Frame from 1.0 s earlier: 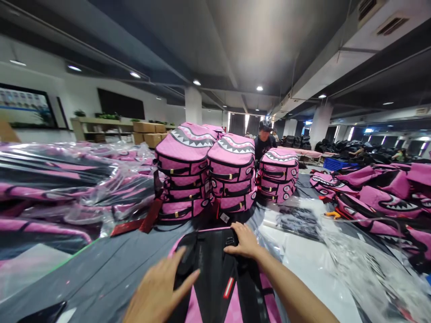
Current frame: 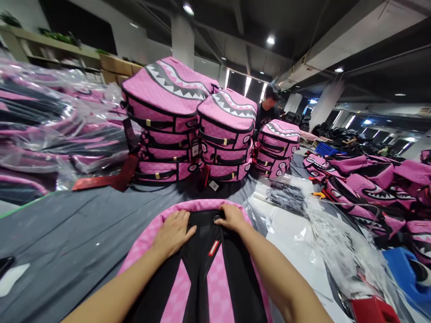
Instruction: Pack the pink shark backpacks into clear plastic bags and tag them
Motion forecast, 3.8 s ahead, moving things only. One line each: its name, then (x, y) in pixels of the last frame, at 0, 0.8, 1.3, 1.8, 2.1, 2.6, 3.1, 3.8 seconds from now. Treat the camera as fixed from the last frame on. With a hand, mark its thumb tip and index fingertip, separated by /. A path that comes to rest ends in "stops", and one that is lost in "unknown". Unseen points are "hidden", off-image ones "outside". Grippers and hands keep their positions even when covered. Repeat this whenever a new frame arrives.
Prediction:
pink shark backpack: (195, 283) (197, 258) (195, 263) (187, 265) (191, 269) (183, 287) (183, 303) (186, 307)
left hand: (194, 224)/(191, 217) (213, 240)/(211, 219) (215, 238)/(215, 217) (212, 237)/(212, 218) (204, 226)/(210, 214) (213, 307)/(216, 301) (210, 317)/(220, 303) outside/(214, 297)
right hand: (215, 223)/(218, 210) (231, 213)/(228, 204) (209, 209)/(208, 207) unknown

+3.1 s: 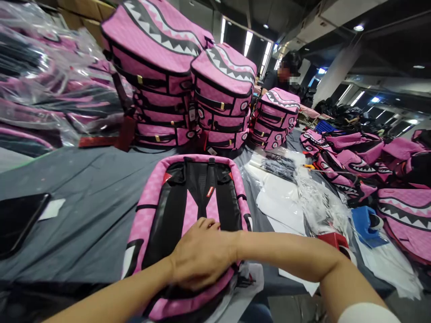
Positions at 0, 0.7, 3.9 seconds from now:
pink shark backpack: (192, 224) (194, 230) (201, 218)
left hand: (212, 236)/(219, 231) (206, 253)/(214, 229) (193, 210)/(188, 220)
right hand: (188, 270)/(182, 264) (194, 269)/(195, 261) (217, 182)/(216, 191)

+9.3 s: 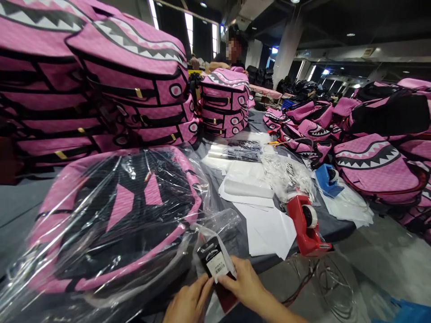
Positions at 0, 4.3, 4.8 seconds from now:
clear plastic bag: (121, 231) (131, 239) (140, 233)
right hand: (216, 279)/(222, 275) (243, 213)/(242, 222) (236, 210)/(236, 214)

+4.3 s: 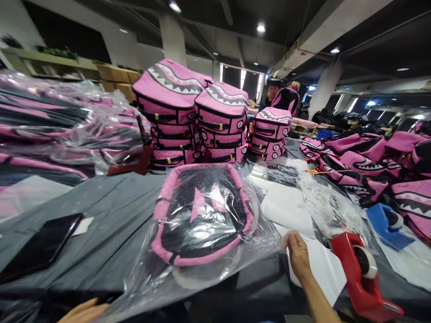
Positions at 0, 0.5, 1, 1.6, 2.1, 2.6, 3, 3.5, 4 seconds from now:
clear plastic bag: (201, 229) (205, 227) (207, 224) (207, 222) (205, 223) (207, 224) (204, 225) (201, 223) (201, 221)
strip of clear tape: hidden hidden hidden hidden hidden (382, 292) (394, 322) (235, 246) (229, 233)
right hand: (290, 232)/(285, 242) (281, 227)/(278, 233) (284, 229)/(279, 232) (286, 228)/(283, 235) (380, 275)/(378, 285) (387, 289)/(383, 298) outside (231, 259)/(241, 257) (231, 238)/(234, 232)

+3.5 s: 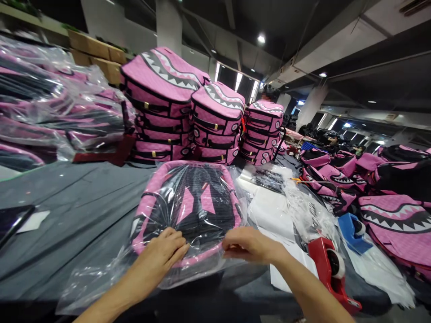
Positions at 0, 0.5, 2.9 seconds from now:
strip of clear tape: (224, 249) (215, 235) hidden
left hand: (190, 244)/(182, 260) (191, 245)/(179, 264) (148, 250)/(148, 254)
right hand: (219, 261)/(229, 259) (217, 241)/(221, 235) (263, 270)/(260, 285)

